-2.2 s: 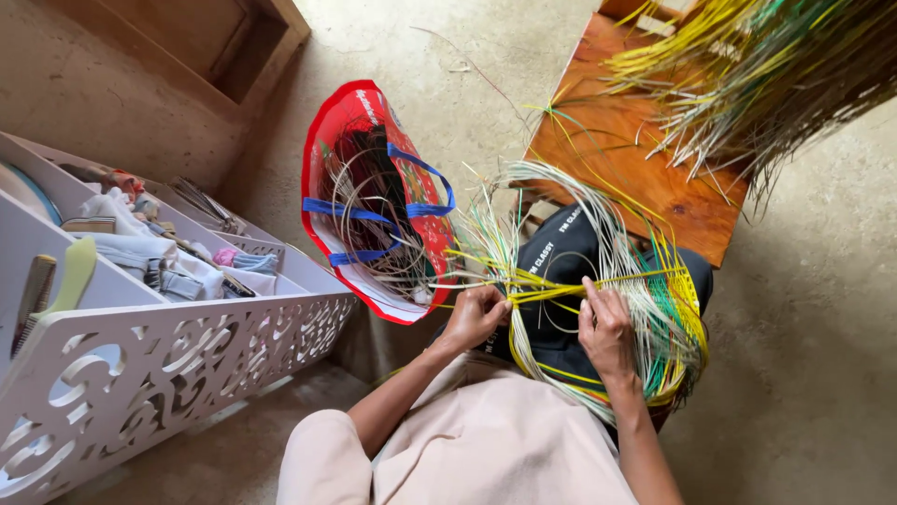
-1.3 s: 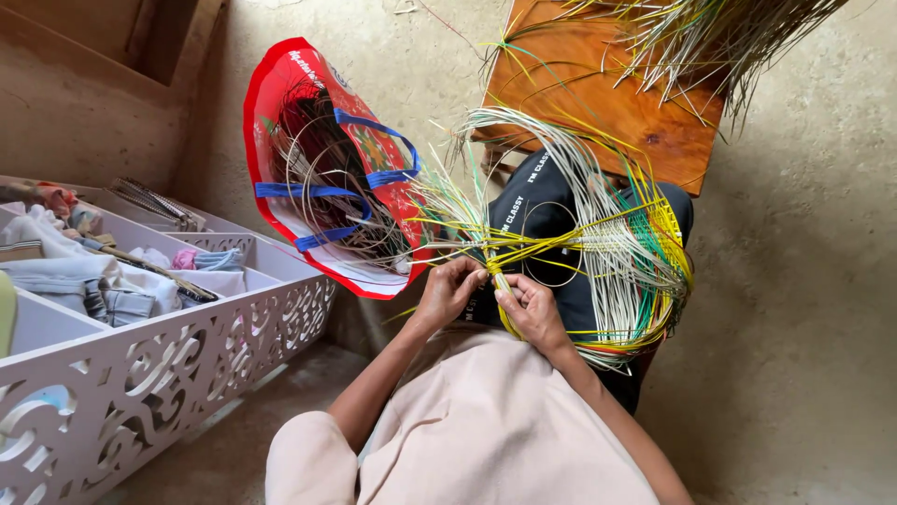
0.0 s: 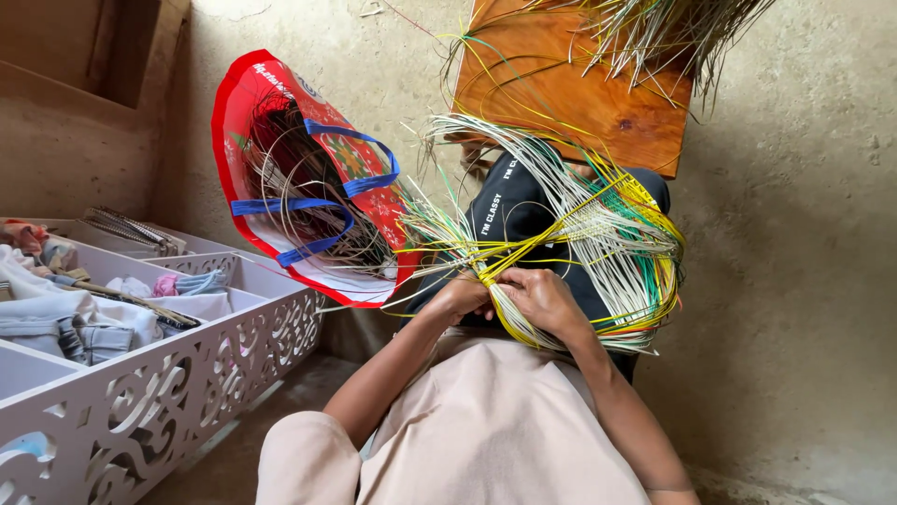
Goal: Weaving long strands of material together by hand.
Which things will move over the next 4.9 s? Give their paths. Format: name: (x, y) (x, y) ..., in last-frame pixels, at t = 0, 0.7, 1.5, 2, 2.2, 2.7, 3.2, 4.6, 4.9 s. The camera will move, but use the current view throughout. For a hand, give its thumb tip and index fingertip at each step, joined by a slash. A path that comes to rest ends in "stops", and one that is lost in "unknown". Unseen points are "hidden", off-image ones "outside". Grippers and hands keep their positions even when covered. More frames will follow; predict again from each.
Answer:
partly woven bundle of white, yellow and green strands: (582, 241) (580, 228) (585, 235) (581, 231) (577, 228) (576, 230) (580, 222) (571, 222) (580, 212)
left hand: (507, 297)/(507, 296) (509, 286)/(496, 269) (501, 276)/(485, 259) (485, 258)/(481, 260) (486, 263)/(487, 268) (497, 267)/(504, 271) (508, 274)/(497, 264) (515, 276)/(517, 269) (494, 261)/(505, 263)
right hand: (499, 287)/(495, 287) (506, 276)/(511, 282) (518, 268)/(521, 274) (432, 320)/(426, 320) (507, 260)/(497, 272) (505, 276)/(499, 276) (505, 267)/(514, 274) (510, 283)/(500, 282) (511, 262)/(511, 264)

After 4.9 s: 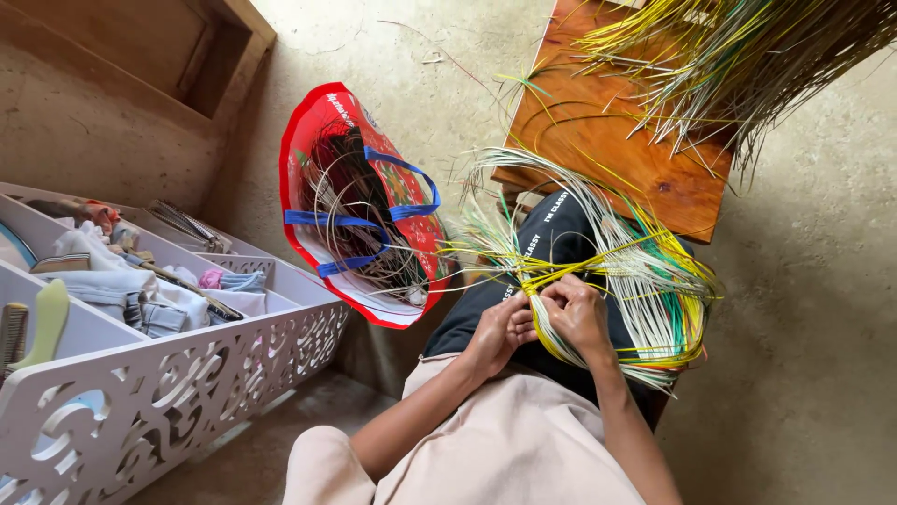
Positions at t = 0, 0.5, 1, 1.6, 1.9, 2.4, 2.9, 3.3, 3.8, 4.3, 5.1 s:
left hand: (525, 297)/(535, 301) (535, 299)/(531, 286) (536, 300)/(531, 292) (537, 301)/(525, 295) (537, 300)/(526, 293) (538, 298)/(527, 290) (539, 296)/(528, 288) (538, 296)/(528, 287) (539, 299)/(530, 288) stops
right hand: (541, 302)/(540, 303) (547, 297)/(551, 300) (558, 296)/(559, 300) (543, 296)/(548, 305) (564, 285)/(564, 300) (586, 287)/(573, 298) (548, 295)/(552, 296) (540, 297)/(543, 300) (528, 287)/(528, 281) (521, 289)/(530, 287) (516, 254)/(517, 236)

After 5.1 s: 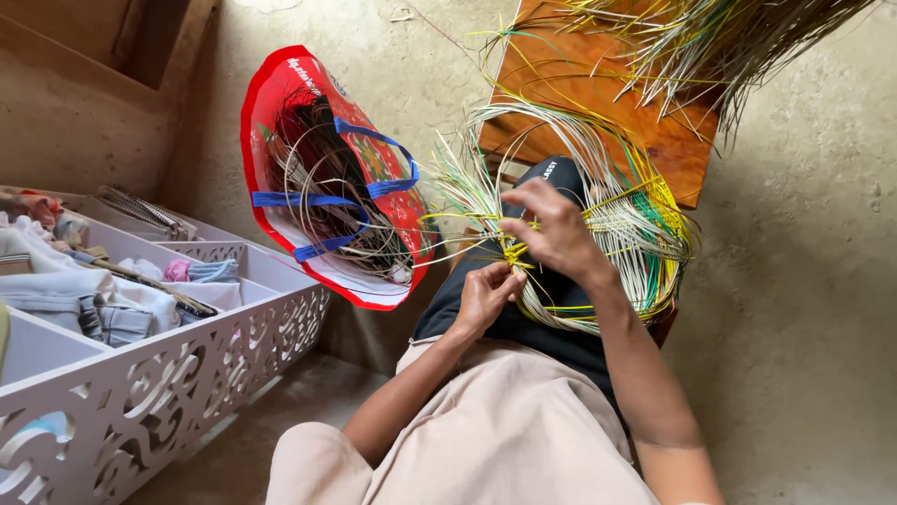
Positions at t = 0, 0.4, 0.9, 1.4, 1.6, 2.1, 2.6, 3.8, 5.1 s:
partly woven bundle of white, yellow and green strands: (603, 227) (593, 224) (606, 237) (611, 259) (612, 265) (615, 272) (632, 272) (633, 237) (640, 278)
left hand: (528, 277)/(521, 275) (523, 278)/(522, 277) (509, 293)/(510, 296) (513, 318)/(515, 319) (514, 324)/(517, 323) (522, 346)/(524, 342) (525, 207)/(519, 221) (556, 110)/(524, 102) (644, 194)/(621, 209)
right hand: (496, 231)/(497, 213) (503, 274)/(511, 270) (474, 266)/(481, 266) (460, 266)/(473, 276) (456, 273)/(469, 282) (448, 290)/(454, 294) (708, 285)/(732, 284) (666, 299)/(724, 282) (659, 285)/(710, 266)

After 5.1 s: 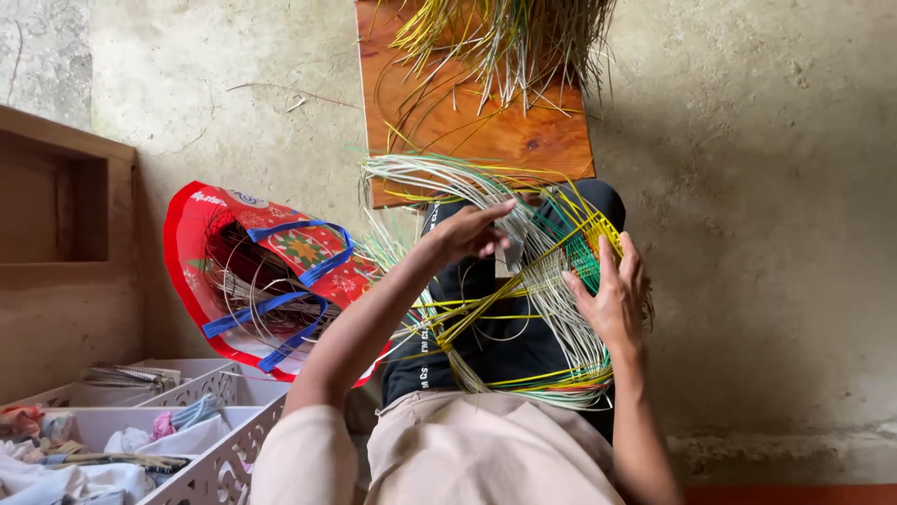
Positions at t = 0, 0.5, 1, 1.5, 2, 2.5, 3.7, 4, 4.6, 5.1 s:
partly woven bundle of white, yellow and green strands: (544, 275) (555, 263) (536, 284) (532, 297) (531, 296) stops
left hand: (509, 199)/(507, 213) (406, 19)/(392, 33) (502, 285)/(502, 281) (508, 285)/(509, 279) (511, 282)/(509, 276) (511, 281)/(510, 278) (509, 281)/(504, 281) (507, 279)/(504, 274) (512, 278)/(505, 276) (511, 271)/(510, 271)
right hand: (562, 276)/(600, 238) (575, 272)/(610, 235) (588, 227)/(586, 218) (494, 276)/(502, 262) (519, 293)/(523, 289) (524, 282)/(518, 288) (504, 259)/(509, 274) (501, 265)/(502, 240) (526, 278)/(535, 287) (500, 269)/(508, 266)

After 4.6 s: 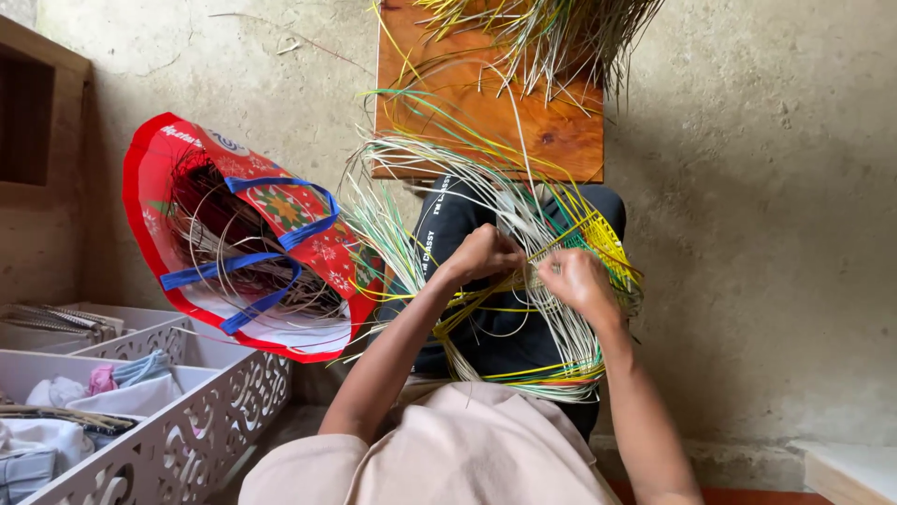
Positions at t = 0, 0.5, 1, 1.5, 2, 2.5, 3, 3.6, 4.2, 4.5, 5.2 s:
left hand: (526, 267)/(518, 263) (525, 259)/(523, 258) (530, 266)/(522, 265) (526, 253)/(520, 260) (526, 256)/(504, 264) (526, 262)/(515, 264) (520, 254)/(518, 257) (529, 254)/(527, 257) (527, 256)/(519, 258) (530, 257)/(520, 263) (533, 250)/(520, 257)
right hand: (544, 268)/(549, 279) (524, 256)/(531, 254) (543, 259)/(550, 269) (526, 261)/(542, 265) (542, 263)/(553, 272) (533, 254)/(542, 268) (523, 259)/(542, 255) (534, 266)/(533, 261) (543, 265)/(546, 260) (547, 258)/(557, 272) (539, 258)/(546, 267)

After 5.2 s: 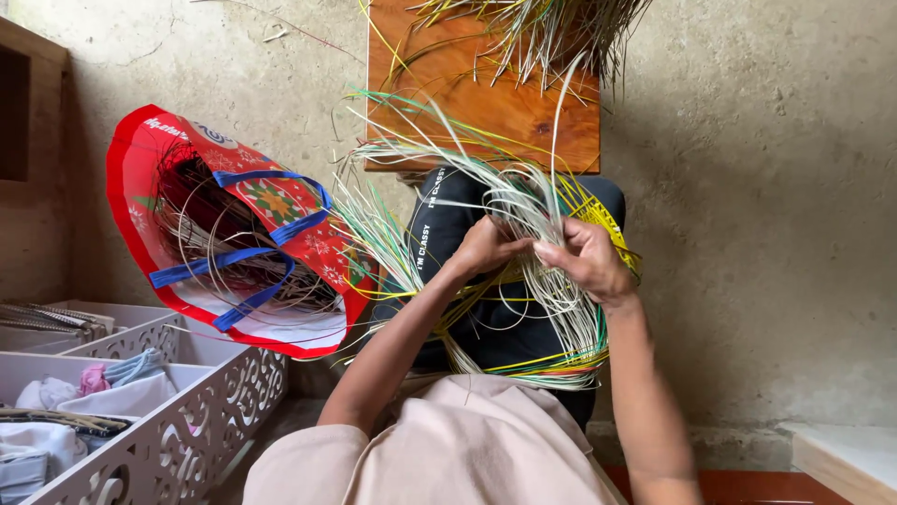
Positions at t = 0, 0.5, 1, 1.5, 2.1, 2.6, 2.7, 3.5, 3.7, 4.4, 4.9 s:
partly woven bundle of white, yellow and green strands: (544, 278) (544, 276) (542, 277) (539, 269) (529, 258) (530, 262) (532, 263) (534, 267) stops
left hand: (529, 242)/(516, 249) (529, 252)/(525, 250) (539, 244)/(531, 241) (539, 244)/(527, 235) (528, 221)/(518, 226) (533, 240)/(521, 233) (532, 239)/(522, 235) (523, 236)/(517, 235) (523, 239)/(519, 241) (520, 234)/(518, 234) (527, 246)/(521, 241)
right hand: (537, 252)/(543, 260) (534, 226)/(537, 240) (529, 260)/(536, 261) (539, 232)/(545, 251) (515, 248)/(525, 244) (527, 227)/(535, 243) (523, 223)/(527, 232) (524, 250)/(533, 254) (544, 239)/(561, 249) (516, 243)/(530, 243) (531, 232)/(538, 247)

